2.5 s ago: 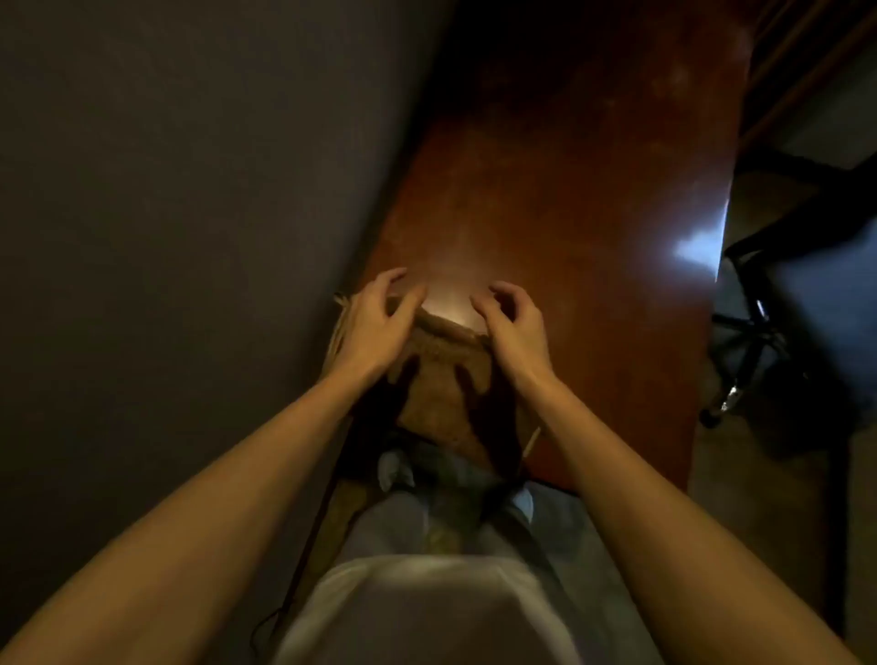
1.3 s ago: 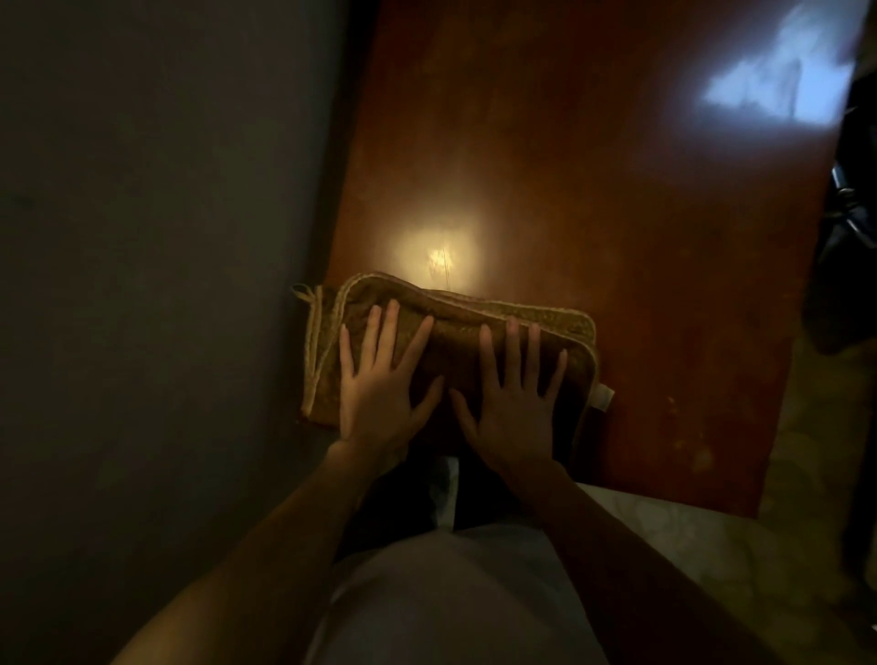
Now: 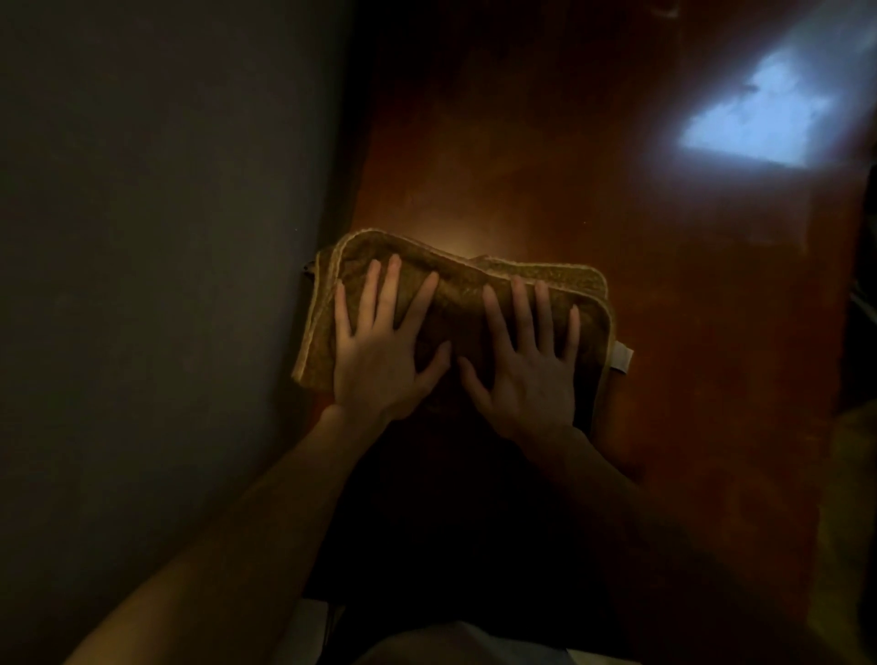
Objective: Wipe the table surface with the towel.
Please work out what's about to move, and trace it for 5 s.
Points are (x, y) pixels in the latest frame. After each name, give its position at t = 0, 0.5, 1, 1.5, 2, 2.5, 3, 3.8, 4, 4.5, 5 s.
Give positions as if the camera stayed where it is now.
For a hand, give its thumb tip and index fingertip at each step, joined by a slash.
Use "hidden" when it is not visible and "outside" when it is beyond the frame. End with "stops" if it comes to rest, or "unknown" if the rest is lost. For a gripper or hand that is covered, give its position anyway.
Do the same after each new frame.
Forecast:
brown folded towel: (452, 336) (462, 265) (473, 213) (474, 167) (480, 139) (471, 225) (442, 411) (466, 599) (493, 627) (553, 614) (564, 478)
left hand: (446, 339)/(428, 274) (453, 275)/(439, 207) (462, 223)/(448, 151) (469, 171)/(453, 103) (471, 136)/(458, 69) (457, 227)/(436, 157) (430, 425)/(398, 360) (462, 622)/(421, 550) (491, 651)/(455, 576) (569, 610)/(525, 535) (564, 465)/(537, 407)
right hand: (461, 356)/(495, 291) (469, 290)/(506, 226) (475, 236)/(514, 171) (481, 182)/(517, 123) (485, 146)/(520, 85) (475, 239)/(509, 175) (452, 434)/(478, 362) (480, 625)/(506, 548) (505, 651)/(537, 580) (586, 630)/(616, 557) (607, 465)/(619, 414)

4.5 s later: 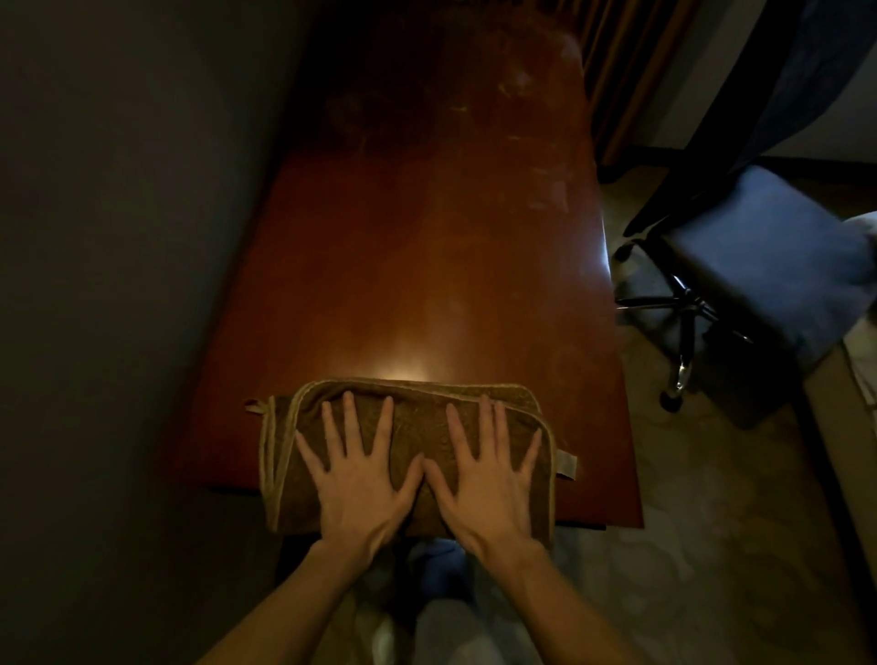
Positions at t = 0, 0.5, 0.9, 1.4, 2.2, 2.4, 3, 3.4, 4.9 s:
brown folded towel: (408, 461) (418, 361) (423, 282) (425, 209) (431, 168) (424, 196) (397, 329) (396, 406) (470, 372)
left hand: (422, 455)/(384, 400) (414, 347)/(392, 310) (420, 267)/(403, 237) (423, 190)/(411, 166) (433, 157)/(419, 131) (426, 185)/(411, 157) (401, 323)/(383, 281) (398, 405)/(380, 352) (477, 369)/(454, 321)
right hand: (431, 457)/(457, 404) (449, 345)/(453, 308) (452, 271)/(454, 238) (453, 193)/(455, 169) (458, 161)/(463, 135) (451, 192)/(458, 163) (431, 330)/(441, 289) (432, 412)/(444, 363) (498, 360)/(523, 321)

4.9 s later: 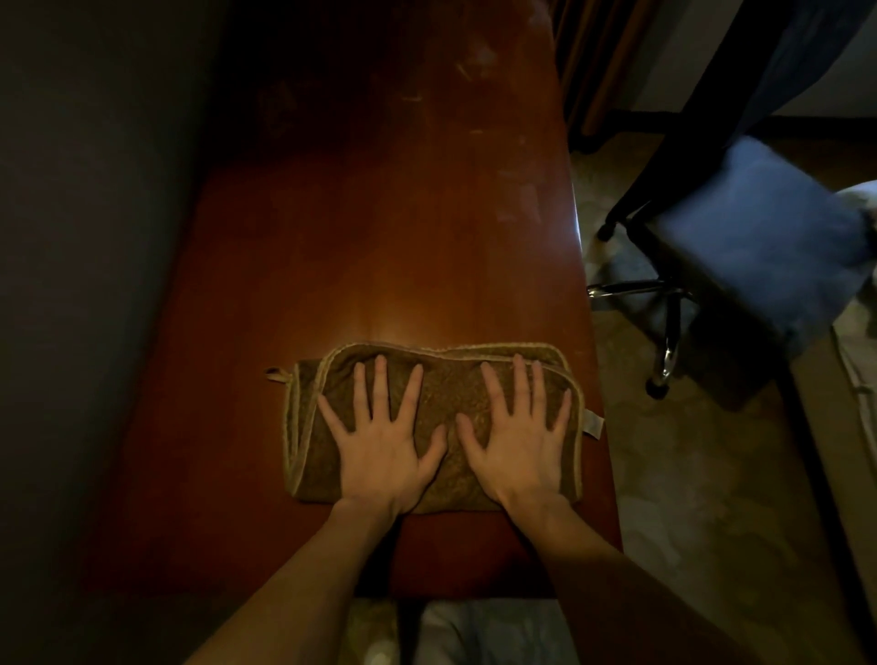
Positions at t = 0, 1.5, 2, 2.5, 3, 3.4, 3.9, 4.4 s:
brown folded towel: (434, 429) (445, 172) (436, 233) (427, 420) (432, 534) (463, 561) (483, 478) (491, 386)
left hand: (442, 426)/(413, 369) (450, 159)/(431, 124) (442, 224)/(420, 183) (435, 417)/(400, 355) (446, 537)/(405, 461) (482, 569)/(442, 493) (505, 474)/(469, 406) (511, 379)/(474, 326)
right hand: (465, 414)/(492, 364) (469, 162)/(491, 135) (464, 229)/(487, 193) (460, 427)/(483, 375) (478, 545)/(494, 486) (517, 574)/(551, 512) (533, 474)/(564, 418) (534, 379)/(557, 326)

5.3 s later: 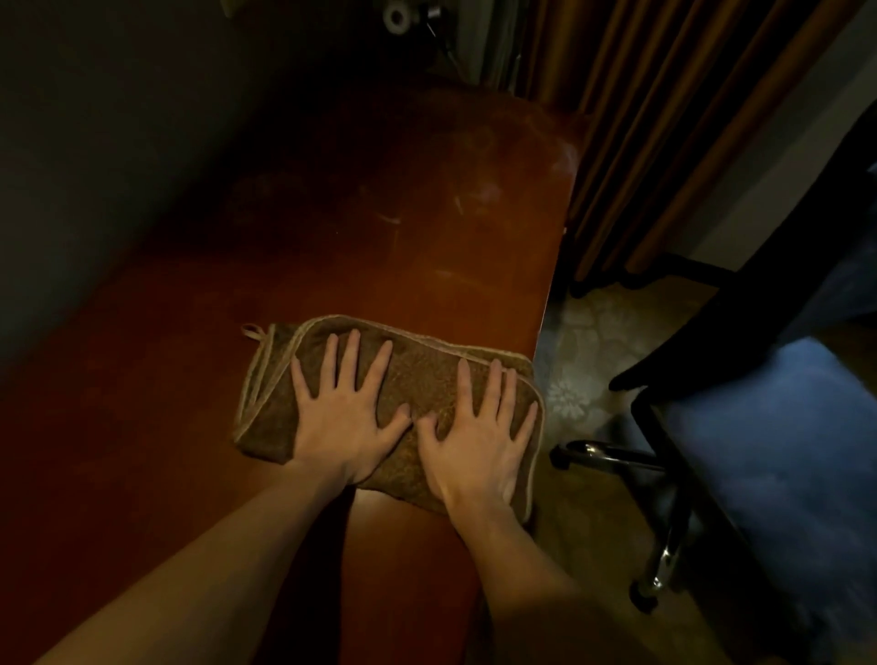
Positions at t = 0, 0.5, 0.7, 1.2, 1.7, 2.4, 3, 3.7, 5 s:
brown folded towel: (393, 414) (408, 349) (407, 338) (384, 317) (357, 297) (294, 233) (284, 221) (353, 173) (471, 231)
left hand: (411, 401)/(385, 339) (420, 335)/(388, 287) (416, 325)/(384, 281) (388, 308)/(331, 292) (360, 288)/(298, 282) (290, 221)/(238, 205) (254, 195)/(194, 211) (346, 142)/(312, 120) (467, 211)/(400, 209)
right hand: (432, 408)/(469, 359) (440, 341)/(469, 297) (437, 327)/(461, 281) (402, 292)/(392, 244) (367, 272)/(344, 228) (308, 214)/(306, 184) (316, 225)/(280, 196) (353, 187)/(356, 160) (513, 236)/(483, 209)

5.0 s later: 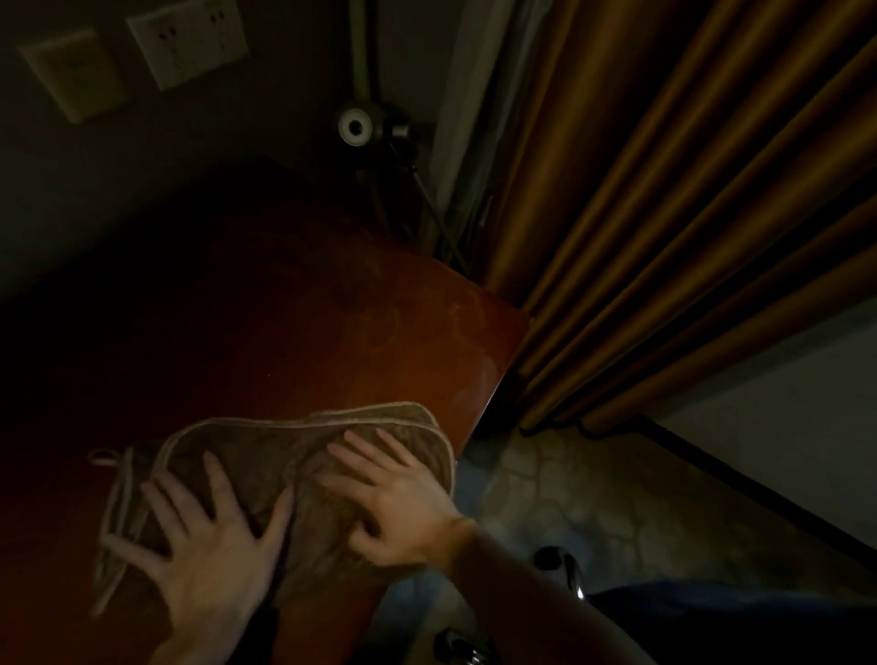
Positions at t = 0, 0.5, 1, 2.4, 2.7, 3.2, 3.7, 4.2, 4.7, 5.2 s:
brown folded towel: (285, 510) (284, 510) (277, 502) (226, 367) (220, 359) (193, 324) (204, 321) (209, 322) (267, 333) (334, 362)
left hand: (286, 482)/(200, 452) (277, 501)/(274, 438) (286, 504)/(245, 461) (218, 364)/(164, 341) (188, 325)/(119, 343) (152, 278)/(84, 286) (193, 246)/(138, 225) (215, 258)/(167, 226) (310, 282)/(288, 233) (358, 299)/(323, 261)
right hand: (347, 522)/(322, 468) (323, 466)/(363, 406) (311, 446)/(311, 375) (255, 334)/(229, 289) (268, 337)/(224, 306) (242, 345)/(206, 314) (206, 358)/(202, 307) (210, 354)/(205, 301) (244, 383)/(271, 324) (340, 422)/(342, 359)

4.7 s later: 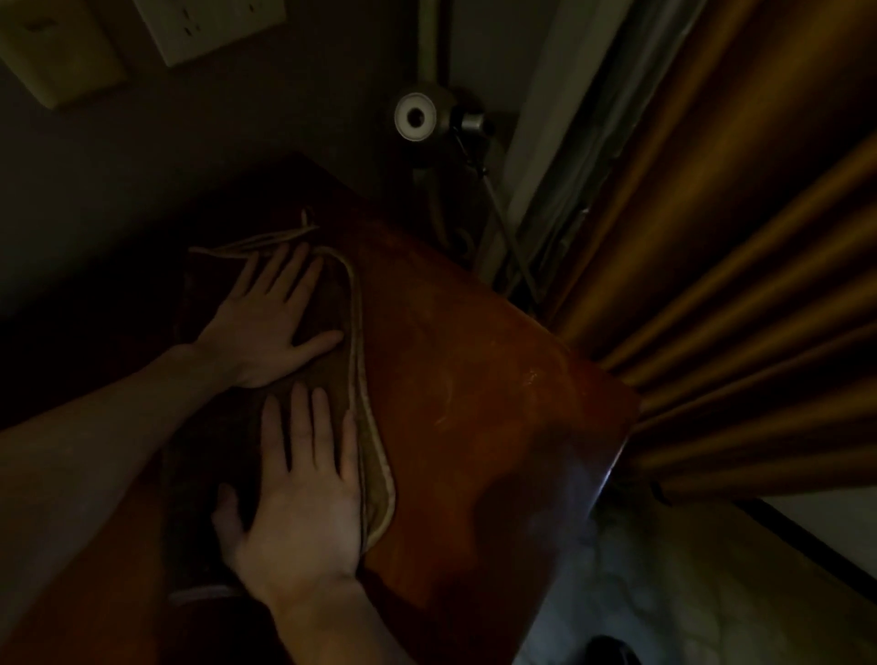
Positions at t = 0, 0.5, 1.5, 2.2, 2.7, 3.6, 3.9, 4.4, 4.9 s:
brown folded towel: (271, 404) (357, 461) (410, 452) (433, 462) (433, 448) (390, 407) (363, 376) (341, 331) (313, 289)
left hand: (337, 332)/(317, 258) (399, 364)/(357, 301) (409, 386)/(395, 317) (407, 422)/(386, 347) (407, 455)/(386, 381) (364, 376)/(276, 379) (331, 336)/(249, 335) (330, 274)/(257, 250) (295, 225)/(228, 194)
right hand: (227, 486)/(276, 396) (354, 568)/(367, 462) (439, 504)/(447, 427) (478, 469)/(514, 394) (474, 444)/(503, 364) (437, 401)/(400, 351) (402, 372)/(369, 315) (389, 368)/(365, 309) (335, 325)/(328, 270)

